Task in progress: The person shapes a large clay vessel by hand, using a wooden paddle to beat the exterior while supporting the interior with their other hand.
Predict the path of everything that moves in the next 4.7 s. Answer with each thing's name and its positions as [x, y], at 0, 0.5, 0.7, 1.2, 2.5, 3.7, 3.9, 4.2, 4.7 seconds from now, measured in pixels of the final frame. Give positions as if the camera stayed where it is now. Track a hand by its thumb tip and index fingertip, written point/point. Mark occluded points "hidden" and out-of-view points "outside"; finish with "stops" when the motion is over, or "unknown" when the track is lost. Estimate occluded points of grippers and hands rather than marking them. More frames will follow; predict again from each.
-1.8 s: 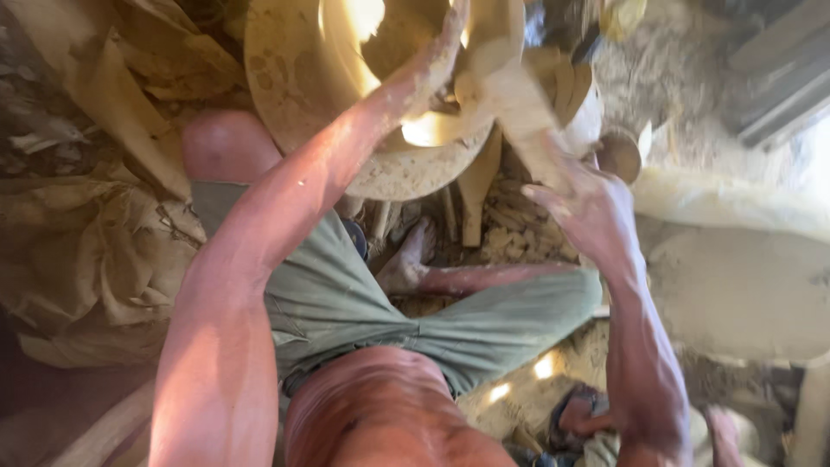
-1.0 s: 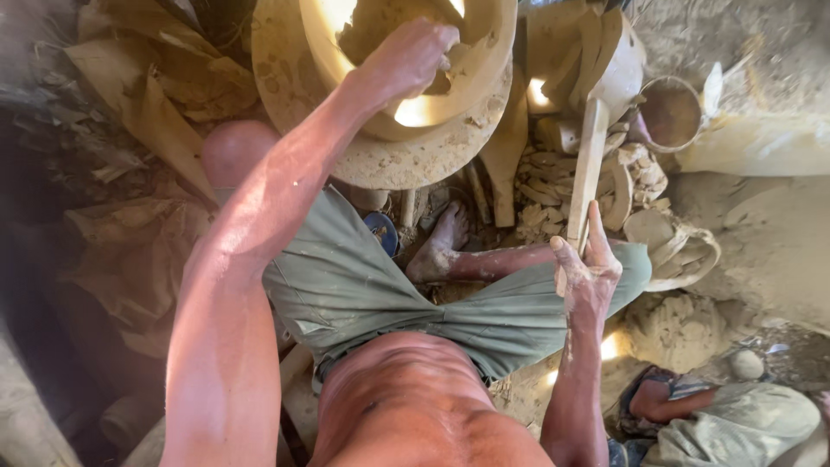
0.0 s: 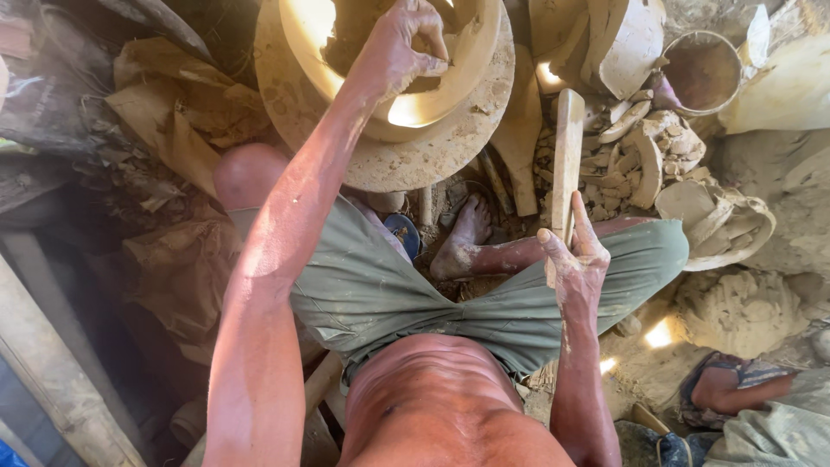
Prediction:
flat wooden paddle: [564, 179] [555, 180] [547, 183] [530, 182] outside [486, 99] [575, 91] [726, 269] hidden
large clay vessel: [392, 39] [390, 44] [397, 47] [386, 52] [395, 37] [381, 44] [373, 57] [377, 67] [388, 72]
left hand: [450, 70]/[441, 61] [456, 73]/[459, 35] [457, 70]/[464, 53] [453, 70]/[454, 45] outside/[444, 9] [420, 2]/outside [420, 102]/[390, 25] [417, 158]/[379, 122] [451, 120]/[413, 89]
right hand: [541, 235]/[579, 196] [531, 232]/[568, 196] [525, 233]/[561, 194] [512, 236]/[545, 196] [549, 123]/[610, 58] [503, 174]/[515, 111] [542, 193]/[603, 133] [679, 319]/[698, 242] [645, 405]/[660, 360]

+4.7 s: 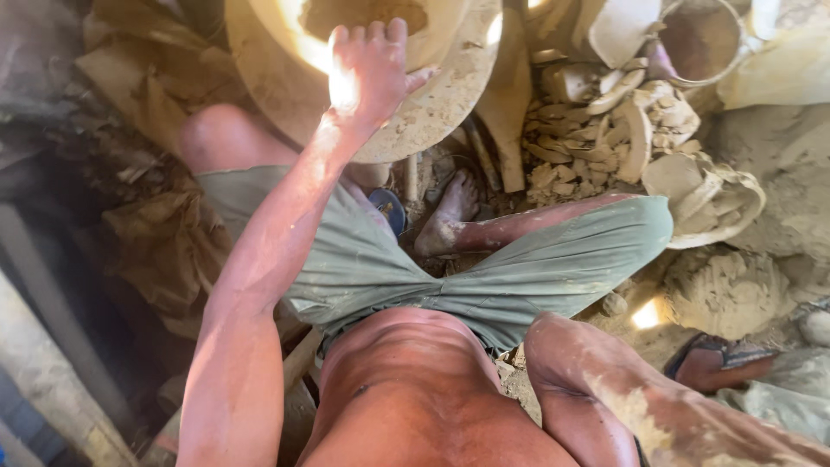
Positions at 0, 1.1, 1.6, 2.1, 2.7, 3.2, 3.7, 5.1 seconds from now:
flat wooden paddle: hidden hidden [590, 180] [567, 159] [568, 219] [572, 170] [595, 171] outside
large clay vessel: [363, 19] [358, 34] [357, 7] [327, 142] [327, 142] [327, 142] [327, 142] [327, 42]
left hand: [435, 73]/[393, 39] [413, 74]/[375, 47] [407, 110]/[388, 34] [532, 247]/[550, 237] [417, 260]/[416, 215] [405, 216]/[387, 152] [376, 158]/[335, 68] outside
right hand: [627, 363]/[643, 312] [571, 307]/[585, 246] [526, 232]/[541, 196] [509, 237]/[510, 217] [532, 241]/[528, 219] [512, 213]/[507, 194] [534, 216]/[538, 199] [500, 137]/[557, 56]

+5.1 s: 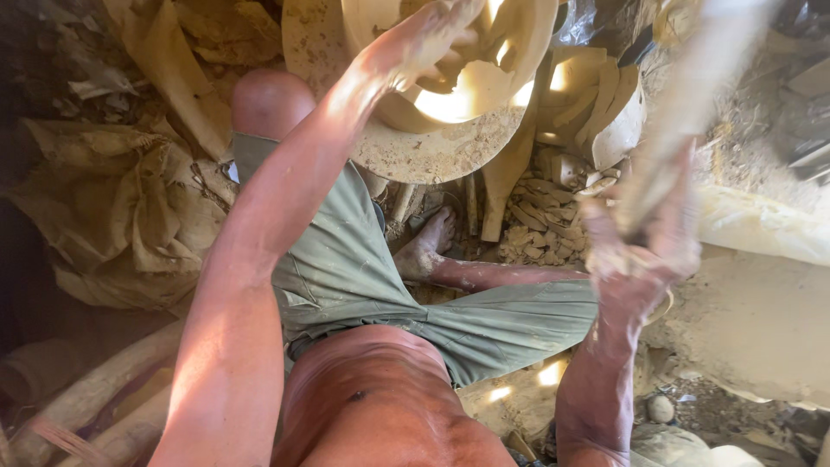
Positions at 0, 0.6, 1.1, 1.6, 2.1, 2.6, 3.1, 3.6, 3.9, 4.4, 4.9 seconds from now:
flat wooden paddle: [687, 104] [706, 59] [512, 108] [509, 117] [606, 61] [586, 73] [512, 110] [554, 102] [555, 103] [537, 102] [525, 191]
large clay vessel: [447, 39] [451, 32] [446, 39] [433, 41] [444, 33] [442, 42] [433, 44] [437, 38] [441, 27] [453, 22] [453, 22]
left hand: [484, 11]/[489, 4] outside/[492, 22] outside/[496, 26] outside/[498, 26] outside/[490, 17] outside/[494, 27] outside/[493, 22] outside/[492, 20] outside/[496, 12] outside [431, 78]/[427, 50]
right hand: [591, 199]/[660, 157] [560, 151]/[640, 107] [531, 184]/[570, 119] [522, 195]/[538, 137] [520, 194]/[564, 134] [501, 191]/[537, 123] [515, 184]/[549, 117] [514, 174]/[555, 120] [515, 170]/[555, 118] [512, 185]/[556, 157] [520, 209]/[506, 204]

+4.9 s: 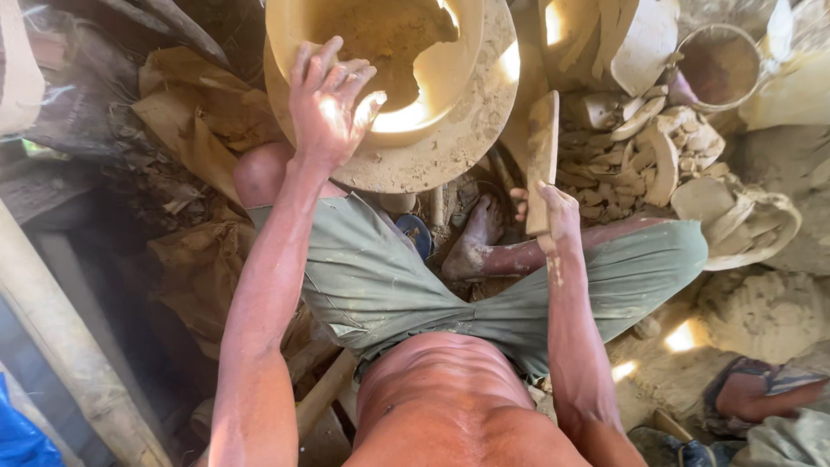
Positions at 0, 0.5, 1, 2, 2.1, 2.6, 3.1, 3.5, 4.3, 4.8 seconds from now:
flat wooden paddle: [542, 162] [505, 157] [497, 163] stops
small lump of clay: hidden hidden [420, 73] [451, 146] [454, 140] [468, 103] [482, 69] [492, 43] hidden hidden
left hand: [385, 100]/[373, 79] [395, 90]/[364, 44] [424, 71]/[423, 64] [443, 147]/[448, 125] [439, 150]/[447, 118] [413, 171]/[428, 170] [293, 54]/[258, 53] [337, 54]/[285, 46] [331, 58]/[285, 34] [323, 48]/[269, 24]
right hand: [542, 182]/[529, 182] [513, 190]/[535, 179] [513, 185]/[526, 172] [462, 141]/[464, 125] [469, 144]/[469, 134] [489, 142]/[489, 134] [487, 53]/[479, 44] [472, 43]/[470, 30] [484, 0]/outside [453, 51]/outside

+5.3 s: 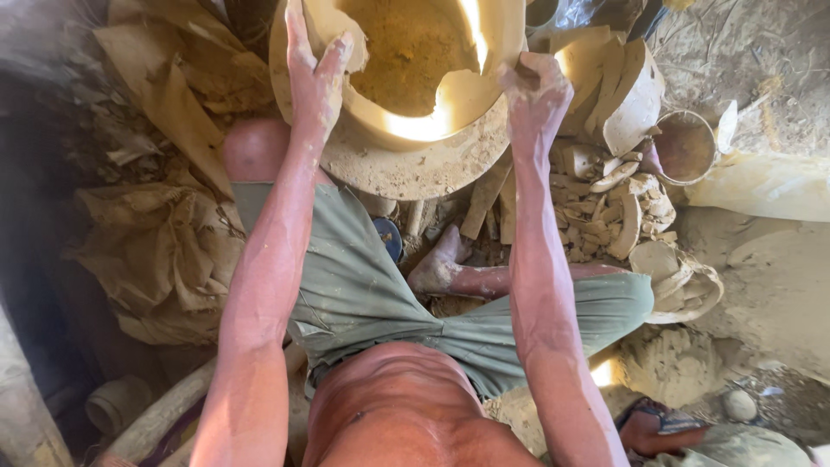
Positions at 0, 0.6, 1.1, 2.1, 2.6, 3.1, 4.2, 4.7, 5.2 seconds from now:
large clay vessel: [412, 54] [408, 44] [414, 48] [390, 41] [410, 25] [414, 18] [400, 2] stops
small lump of clay: [525, 75] [518, 54] hidden hidden hidden hidden hidden hidden hidden
left hand: [347, 39]/outside [353, 49]/outside [265, 29]/[258, 17] [446, 147]/[404, 109] [460, 145]/[412, 113] [451, 131]/[404, 115] [439, 95]/[397, 76] [448, 90]/[406, 72] [444, 84]/[411, 69]
right hand: [508, 67]/[516, 56] [497, 52]/[506, 65] [523, 191]/[514, 196] [493, 198]/[486, 199] [464, 196]/[462, 196] [466, 196]/[464, 195] [464, 196]/[463, 192] [462, 197]/[462, 194] [456, 203]/[457, 202]

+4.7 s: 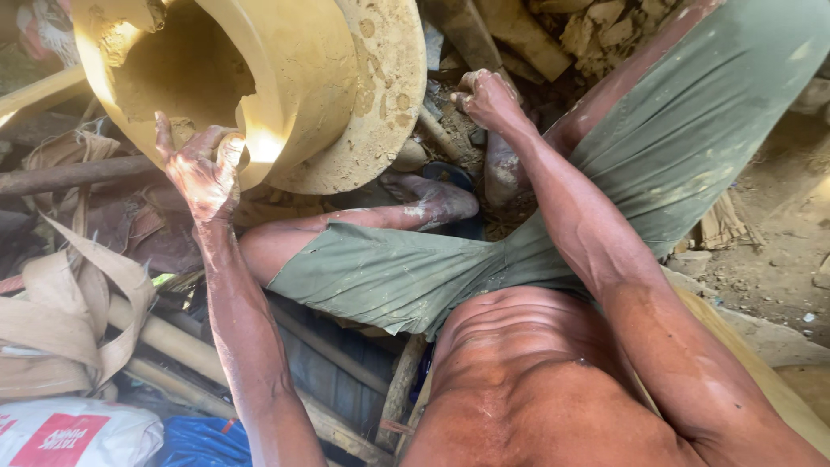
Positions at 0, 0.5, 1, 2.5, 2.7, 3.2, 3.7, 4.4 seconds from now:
large clay vessel: [210, 75] [212, 79] [218, 81] [229, 94] [221, 90] [231, 99] stops
round pottery turntable: [301, 84] [301, 84] [301, 84] [301, 84] [301, 84] [317, 103] stops
small lump of clay: hidden hidden hidden hidden hidden [383, 98] [378, 88] [373, 83]
left hand: [240, 133]/[238, 136] [238, 130]/[234, 132] [236, 127]/[232, 123] [236, 120]/[237, 121] [249, 120]/[243, 87] [300, 115]/[255, 77] [299, 122]/[259, 78] [308, 126]/[261, 83]
right hand: [452, 99]/[458, 88] [458, 105]/[465, 98] [464, 106]/[470, 105] [558, 48]/[562, 50] [509, 42]/[511, 46] [377, 84]/[376, 97] [388, 91]/[375, 96] [377, 92]/[364, 86]

